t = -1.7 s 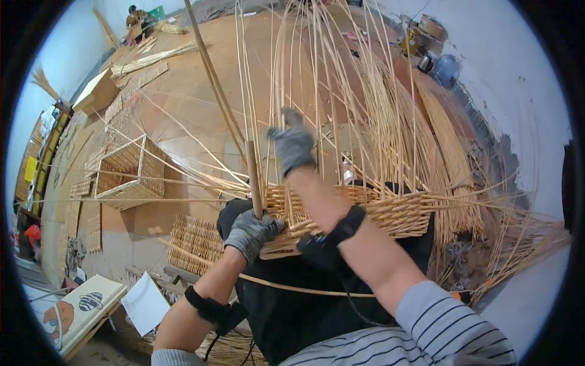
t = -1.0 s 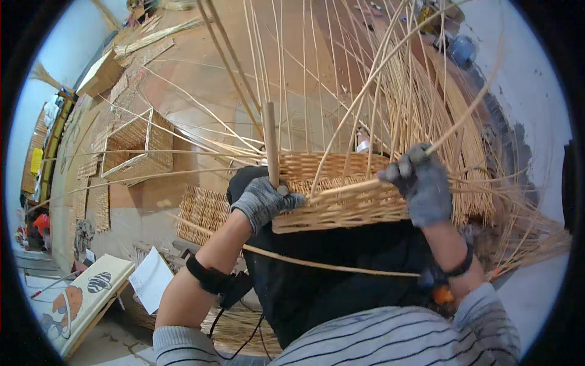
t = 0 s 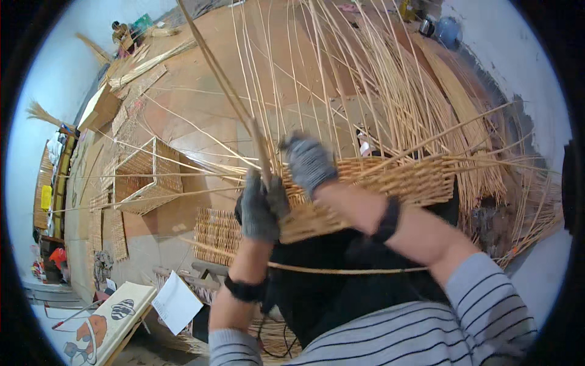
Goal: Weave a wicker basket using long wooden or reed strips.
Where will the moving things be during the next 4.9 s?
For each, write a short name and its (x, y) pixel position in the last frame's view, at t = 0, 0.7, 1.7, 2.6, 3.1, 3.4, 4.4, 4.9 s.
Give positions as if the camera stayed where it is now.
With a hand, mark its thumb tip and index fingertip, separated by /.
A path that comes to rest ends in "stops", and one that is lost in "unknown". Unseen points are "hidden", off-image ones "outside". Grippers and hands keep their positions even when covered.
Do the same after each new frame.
left hand: (243, 170)/(275, 185) (277, 188)/(271, 195) (328, 190)/(317, 189) (326, 185)/(311, 193) (327, 174)/(293, 186) (338, 222)/(331, 185) (362, 170)/(350, 178) (363, 181)/(343, 182)
right hand: (290, 152)/(287, 152) (408, 156)/(404, 172) (399, 150)/(398, 157) (416, 120)/(418, 125) (393, 124)/(391, 121) (403, 138)/(399, 147) (344, 89)/(345, 52) (445, 139)/(443, 143)

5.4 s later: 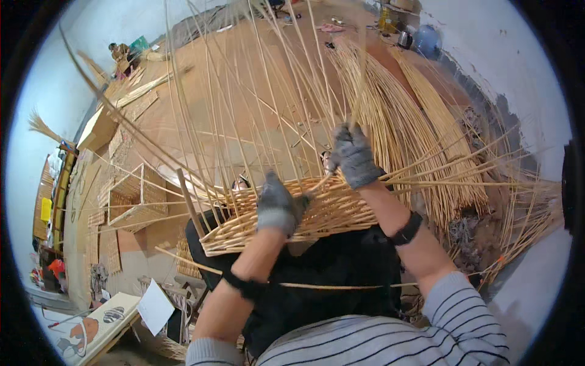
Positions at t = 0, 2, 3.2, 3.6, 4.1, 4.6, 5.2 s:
partly woven wicker basket: (292, 212) (289, 220) (294, 222) (292, 194) (308, 170) (315, 201) (306, 192)
left hand: (310, 197)/(286, 176) (331, 185)/(317, 191) (219, 204)/(211, 189) (170, 200)/(179, 208) (225, 209)/(233, 215) (199, 208)/(207, 225) (258, 136)/(267, 127)
right hand: (349, 121)/(338, 130) (357, 83)/(351, 84) (354, 183)/(372, 180) (362, 100)/(382, 109) (385, 89)/(393, 93) (391, 118)/(398, 128) (287, 122)/(281, 109)

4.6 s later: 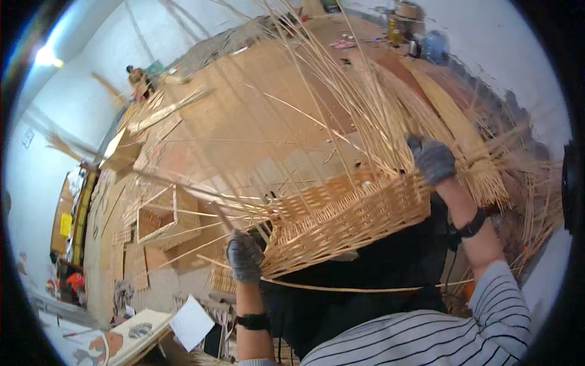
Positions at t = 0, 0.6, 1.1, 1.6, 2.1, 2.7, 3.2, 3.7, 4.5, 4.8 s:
partly woven wicker basket: (343, 220) (333, 211) (359, 208) (340, 217) stops
tape measure: hidden hidden hidden hidden (438, 320) (430, 294) (407, 240) (380, 223) (441, 146) (444, 153)
long loose reed strip: (347, 289) (347, 289) (347, 289) (402, 238) (397, 226) (404, 247) (355, 292) stops
left hand: (233, 230)/(241, 246) (286, 161)/(294, 151) (348, 271)/(346, 240) (326, 269)/(327, 261) (296, 271)/(294, 267) (336, 283)/(335, 270) (396, 251)/(397, 235) (283, 191)/(292, 193) (226, 181)/(232, 178) (221, 178)/(225, 173)
right hand: (410, 137)/(417, 145) (313, 145)/(306, 133) (456, 286)/(452, 283) (441, 257)/(440, 256) (420, 330)/(419, 333) (439, 309)/(434, 311) (416, 236)/(404, 239) (372, 221)/(365, 195) (424, 144)/(429, 144) (426, 151)/(430, 150)

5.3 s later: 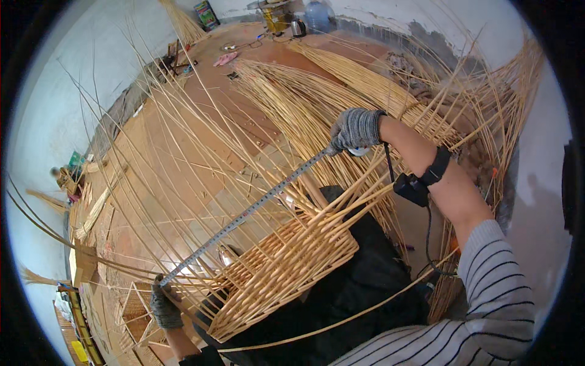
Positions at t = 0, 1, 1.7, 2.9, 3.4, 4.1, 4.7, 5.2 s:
tape measure: (358, 147) (358, 149) (388, 242) (399, 270) (411, 237) (404, 231) (401, 265) hidden
long loose reed strip: (340, 323) (340, 323) (340, 323) (340, 323) (340, 323) (340, 323) (340, 323) (319, 344)
left hand: (153, 285)/(159, 277) (158, 285)/(159, 286) (175, 307)/(172, 298) (225, 341)/(213, 333) (209, 344)/(206, 338) (203, 344)/(203, 341) (276, 347)/(273, 337) (303, 354)/(300, 348)
right hand: (329, 154)/(337, 149) (331, 159)/(340, 149) (373, 242)/(372, 239) (394, 247)/(396, 246) (391, 244)/(387, 246) (383, 247)/(387, 245) (393, 281)/(394, 269) (327, 324)/(304, 286)

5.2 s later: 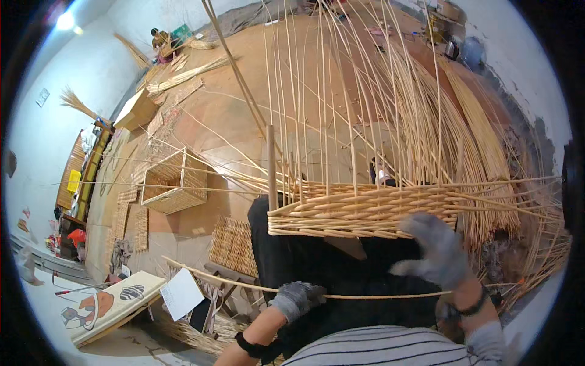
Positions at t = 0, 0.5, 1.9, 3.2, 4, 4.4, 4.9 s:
partly woven wicker basket: (361, 210) (393, 175) (333, 144) (337, 191) (353, 208) (352, 208) (349, 211)
long loose reed strip: (352, 297) (330, 287) stops
left hand: (323, 300)/(321, 294) (257, 202)/(284, 197) (272, 151)/(252, 131) (296, 177)/(288, 157) (273, 173)/(287, 166) (278, 181)/(288, 173) (347, 247)/(342, 227)
right hand: (401, 272)/(407, 225) (386, 214)/(394, 129) (398, 99)/(391, 96) (380, 210)/(391, 196) (351, 127)/(355, 129) (296, 114)/(294, 110) (394, 235)/(405, 199)

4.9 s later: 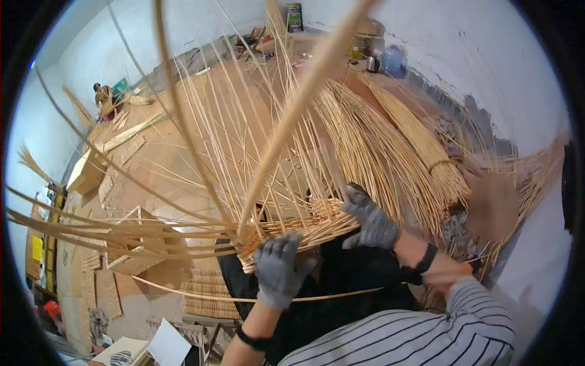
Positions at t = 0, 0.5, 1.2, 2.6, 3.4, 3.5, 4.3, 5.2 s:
partly woven wicker basket: (297, 229) (276, 218) (283, 237) (280, 241) stops
long loose reed strip: (311, 298) (311, 298) (311, 298) (397, 218) (384, 220) (383, 220) (376, 229) (333, 201)
left hand: (304, 259)/(294, 242) (297, 230)/(293, 211) (325, 249)/(314, 219) (305, 296)/(304, 293) (355, 258)/(358, 264) (355, 260)/(357, 266) (267, 315)/(267, 318) (308, 287)/(301, 289)
right hand: (343, 237)/(343, 205) (317, 223)/(324, 202) (321, 205)/(316, 197) (418, 178)/(410, 177) (394, 189)/(391, 192) (396, 190)/(392, 194) (377, 227)/(372, 230) (409, 257)/(406, 259)

